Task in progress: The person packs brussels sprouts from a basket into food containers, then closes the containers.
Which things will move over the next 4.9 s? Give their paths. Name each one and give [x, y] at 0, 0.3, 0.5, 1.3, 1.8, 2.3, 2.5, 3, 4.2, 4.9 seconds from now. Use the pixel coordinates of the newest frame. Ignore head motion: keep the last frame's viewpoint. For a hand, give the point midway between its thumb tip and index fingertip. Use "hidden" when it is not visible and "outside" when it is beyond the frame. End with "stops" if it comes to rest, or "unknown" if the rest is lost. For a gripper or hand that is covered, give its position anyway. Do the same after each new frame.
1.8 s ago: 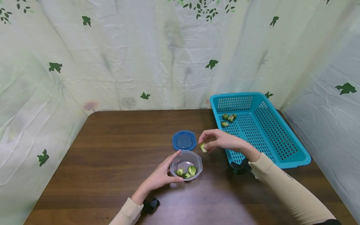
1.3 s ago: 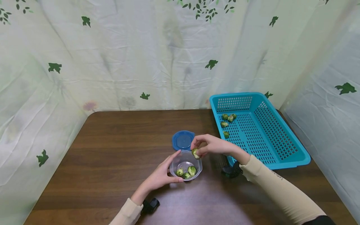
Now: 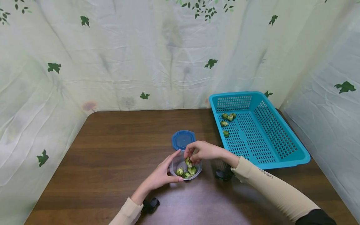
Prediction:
right hand: [183, 159] [184, 158] [186, 155] [198, 141] [207, 134] [215, 128] [217, 127] [221, 125] [222, 129] [220, 132]

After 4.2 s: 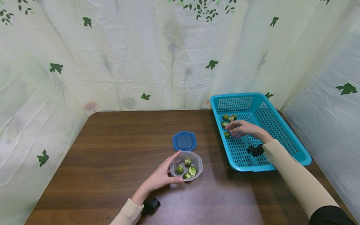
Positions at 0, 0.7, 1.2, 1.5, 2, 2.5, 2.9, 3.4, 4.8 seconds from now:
green brussels sprout: [227, 135] [226, 134] [227, 134] [227, 133] [230, 130] [232, 128] [232, 128] [228, 130] [201, 147]
right hand: [223, 130] [220, 133] [221, 132] [222, 131] [225, 128] [228, 126] [227, 126] [223, 128] [196, 145]

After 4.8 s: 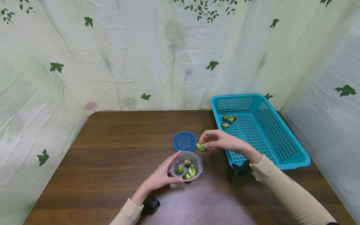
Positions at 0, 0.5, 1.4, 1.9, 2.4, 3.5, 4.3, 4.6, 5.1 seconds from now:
green brussels sprout: [201, 147] [193, 157] [186, 167] stops
right hand: [196, 145] [187, 154] [182, 161] [186, 155] [195, 142] [212, 124] [222, 119] stops

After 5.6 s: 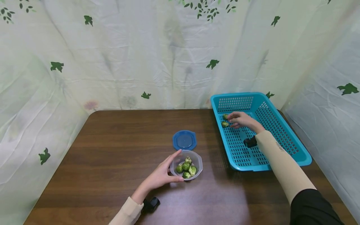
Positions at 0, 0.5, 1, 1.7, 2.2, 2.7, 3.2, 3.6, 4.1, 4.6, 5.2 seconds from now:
green brussels sprout: [225, 124] [225, 124] [225, 124] [228, 122] [230, 120] [230, 120] [227, 122] [221, 126] [210, 135] [198, 145] [189, 157]
right hand: [223, 119] [221, 121] [220, 123] [222, 121] [224, 118] [225, 118] [223, 119] [216, 123] [203, 133] [191, 143] [183, 154]

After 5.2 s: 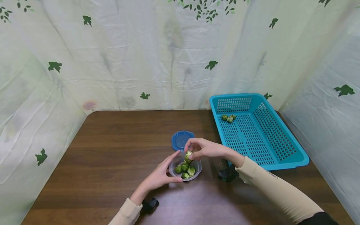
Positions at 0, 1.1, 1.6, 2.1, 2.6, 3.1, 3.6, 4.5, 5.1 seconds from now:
green brussels sprout: [188, 157] [181, 172] stops
right hand: [182, 155] [184, 152] [195, 137] [204, 130] [211, 123] [219, 114] [224, 113] [226, 116] [224, 119]

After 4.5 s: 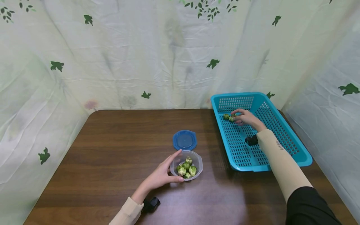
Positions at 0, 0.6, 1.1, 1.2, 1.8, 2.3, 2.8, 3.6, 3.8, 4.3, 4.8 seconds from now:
green brussels sprout: [231, 119] [232, 119] [231, 119] [230, 119] [229, 117] [229, 117] [229, 117] [226, 121] [222, 123] [212, 130] [205, 137]
right hand: [227, 116] [226, 118] [226, 119] [226, 118] [225, 116] [225, 114] [224, 114] [221, 117] [217, 119] [207, 127] [199, 134]

